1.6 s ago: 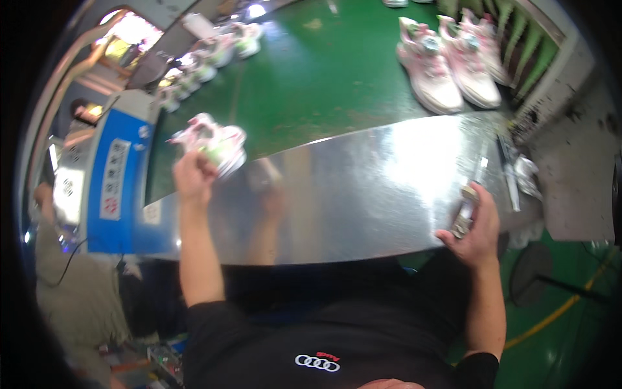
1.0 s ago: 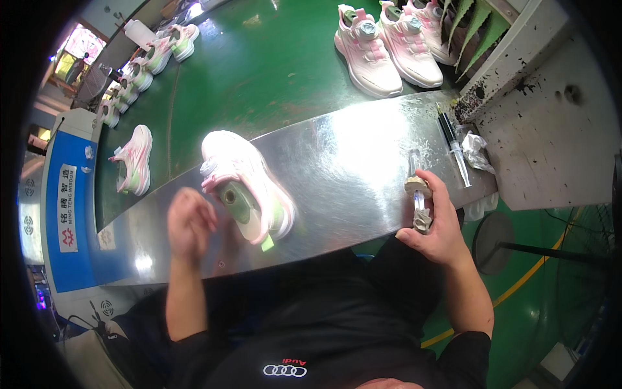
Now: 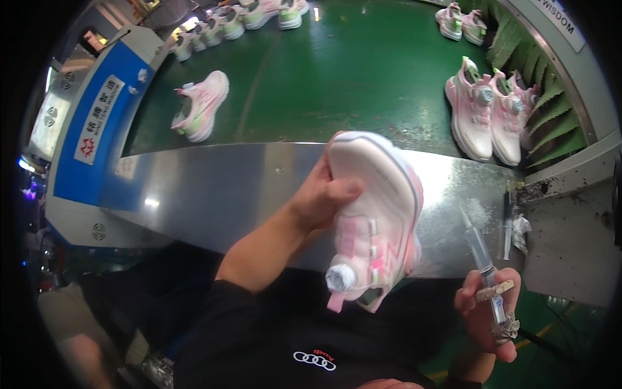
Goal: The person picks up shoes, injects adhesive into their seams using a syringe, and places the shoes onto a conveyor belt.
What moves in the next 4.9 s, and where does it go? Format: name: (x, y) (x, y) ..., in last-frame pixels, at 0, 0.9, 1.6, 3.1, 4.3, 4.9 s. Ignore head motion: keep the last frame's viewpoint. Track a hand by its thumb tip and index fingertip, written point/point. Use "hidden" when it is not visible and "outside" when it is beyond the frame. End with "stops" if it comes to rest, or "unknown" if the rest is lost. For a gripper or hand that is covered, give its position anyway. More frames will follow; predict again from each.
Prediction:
clear adhesive syringe with taped grip: (485, 269) (463, 283) (461, 282) (434, 294) (427, 307) (420, 289)
pink and white sneaker: (374, 219) hidden (384, 244) (360, 208) (351, 209) (330, 215)
right hand: (507, 361)/(499, 267) (533, 370)/(493, 300) (528, 371)/(487, 296) (477, 366)/(444, 299) (459, 372)/(438, 313) (437, 365)/(423, 298)

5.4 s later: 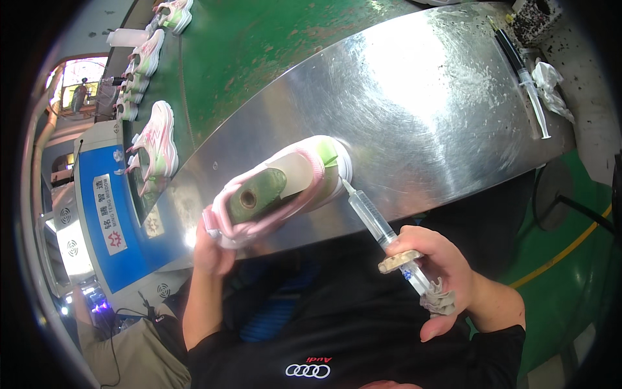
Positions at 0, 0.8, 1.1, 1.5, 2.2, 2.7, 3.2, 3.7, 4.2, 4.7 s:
clear adhesive syringe with taped grip: (385, 235) (383, 282) (417, 323) (471, 354) (472, 337) (464, 314) (464, 307) (501, 179) (476, 111) (461, 124)
pink and white sneaker: (277, 192) (311, 211) (315, 213) (347, 206) (367, 178) (373, 164) (374, 153) (310, 204) outside outside
left hand: (210, 216)/(226, 197) (294, 296)/(316, 242) (327, 302)/(362, 244) (386, 280)/(416, 243) (412, 245)/(430, 207) (421, 237)/(448, 200) (426, 235)/(453, 197) (302, 301)/(344, 246) (346, 64)/(360, 53) (150, 172)/(164, 166)
right hand: (415, 343)/(389, 248) (406, 388)/(383, 292) outside/(417, 341) outside/(463, 386) outside/(445, 369) (406, 367)/(430, 343) (411, 357)/(436, 335) (447, 242)/(498, 177) (433, 173)/(473, 107) (416, 186)/(464, 112)

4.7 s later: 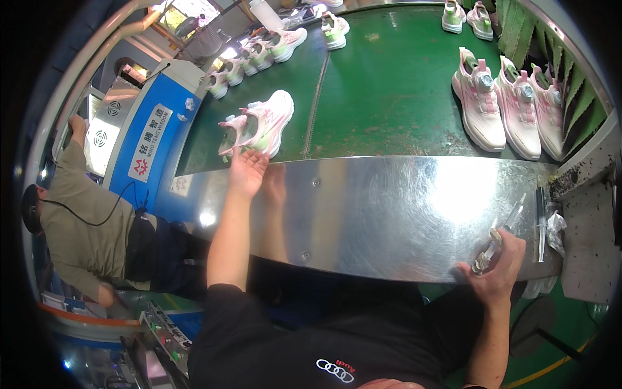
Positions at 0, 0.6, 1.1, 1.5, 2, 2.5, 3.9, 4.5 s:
clear adhesive syringe with taped grip: (500, 235) (503, 233) (502, 232) (504, 232) (499, 246) (491, 250) (471, 269) (460, 272)
pink and white sneaker: (267, 124) (267, 124) (267, 124) (278, 124) (352, 187) (332, 177) (396, 240) (397, 246)
left hand: (238, 146)/(253, 150) (230, 140)/(242, 143) (233, 141)/(243, 143) (243, 124)/(249, 127) (327, 228)/(332, 243) (309, 133)/(321, 140) (379, 247)/(395, 189) (380, 261)/(398, 197)
right hand: (461, 264)/(503, 230) (464, 262)/(501, 231) (464, 262)/(500, 231) (464, 261)/(500, 231) (467, 280)/(500, 240) (459, 286)/(482, 242) (543, 364)/(498, 277) (541, 367)/(483, 280)

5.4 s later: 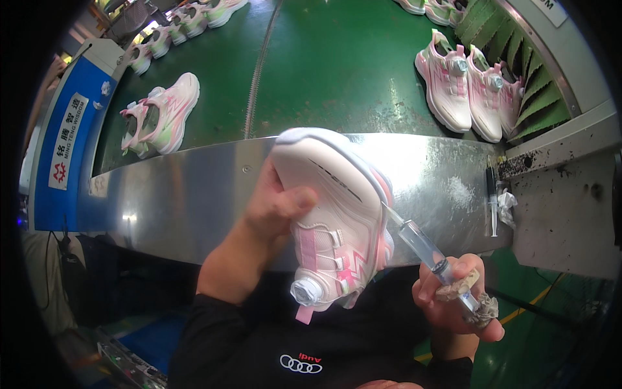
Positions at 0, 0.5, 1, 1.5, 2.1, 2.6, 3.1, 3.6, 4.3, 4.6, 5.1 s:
clear adhesive syringe with taped grip: (431, 258) (416, 266) (410, 292) (408, 292) (404, 289) (391, 277) (379, 276) (382, 286) (410, 335) (439, 350) (450, 345)
pink and white sneaker: (335, 216) (323, 202) (320, 198) (316, 199) (312, 203) (289, 211) (291, 228) (321, 244) (336, 252) (353, 255) (370, 245)
left hand: (314, 200)/(321, 140) (298, 158)/(326, 136) (278, 130)/(331, 132) (283, 122)/(322, 124) (287, 121)/(317, 126) (230, 170)/(253, 168) (220, 242)/(231, 222) (261, 295)/(271, 257) (325, 323)/(355, 283) (368, 316)/(393, 279) (401, 294)/(412, 256)
right hand: (501, 338)/(459, 263) (479, 345)/(432, 273) (462, 362)/(423, 299) (457, 360)/(422, 302) (442, 360)/(414, 301) (408, 353)/(395, 287) (385, 354)/(386, 287) (385, 366)/(388, 296) outside/(417, 349) outside/(445, 369) outside/(449, 369)

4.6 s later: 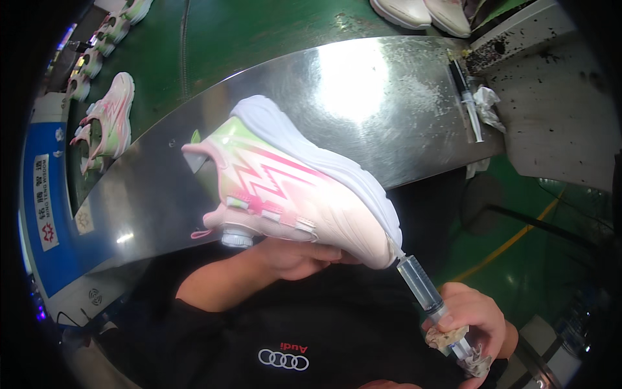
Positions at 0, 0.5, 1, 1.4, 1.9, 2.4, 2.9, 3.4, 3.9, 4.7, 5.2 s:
clear adhesive syringe with taped grip: (430, 297) (445, 287) (425, 278) (415, 273) (468, 233) (425, 118) (421, 130) (417, 122) (414, 118) (438, 137) (448, 153)
pink and white sneaker: (296, 192) (314, 176) (317, 157) (319, 151) (311, 160) (319, 62) outside stops
pink and white sneaker: (114, 116) (114, 116) (114, 116) (114, 116) (114, 116) (114, 116) (114, 116) (114, 116) (155, 134) (248, 132) (267, 156)
left hand: (333, 262)/(357, 210) (364, 228)/(371, 178) (369, 207)/(383, 185) (374, 201)/(396, 175) (321, 245)/(354, 211) (301, 128)/(313, 96) (117, 130)/(130, 117) (91, 151)/(99, 146) (109, 165)/(119, 161) (199, 81)/(203, 85) (222, 132)/(224, 64)
right hand: outside/(438, 326) outside/(444, 325) (389, 352)/(407, 309) (378, 329)/(395, 298) (402, 303)/(458, 248) (386, 170)/(420, 115) (385, 171)/(419, 116) (367, 173)/(407, 116) (368, 176)/(405, 118) (427, 191)/(438, 123) (532, 293)/(471, 150)

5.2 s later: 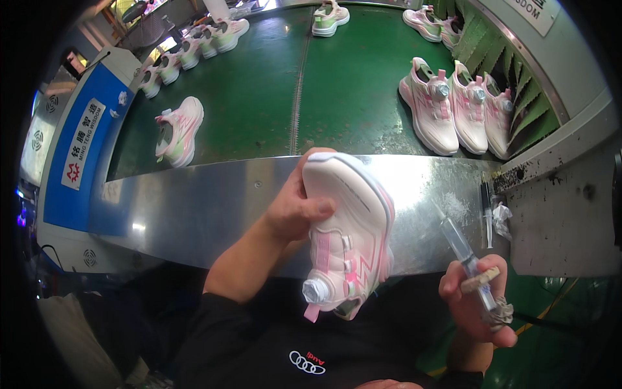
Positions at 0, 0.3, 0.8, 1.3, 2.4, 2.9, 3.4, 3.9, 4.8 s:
clear adhesive syringe with taped grip: (466, 258) (449, 276) (429, 271) (427, 270) (412, 284) (407, 306) (404, 304) (393, 290) (390, 293)
pink and white sneaker: (348, 233) (360, 249) (362, 258) (357, 251) (332, 222) (331, 223) (322, 223) (299, 229) (316, 259)
left hand: (335, 210)/(340, 156) (338, 249)/(351, 185) (344, 272)/(359, 203) (339, 258)/(353, 191) (313, 173)/(338, 161) (306, 151)/(338, 155) (303, 149)/(326, 152) (257, 187)/(270, 181) (276, 310)/(289, 274)
right hand: (507, 341)/(480, 257) (530, 347)/(484, 281) (529, 341)/(460, 281) (509, 354)/(459, 278) (465, 357)/(423, 291) (450, 372)/(420, 315) (437, 370)/(413, 314) (405, 361)/(398, 300) (390, 369)/(394, 305)

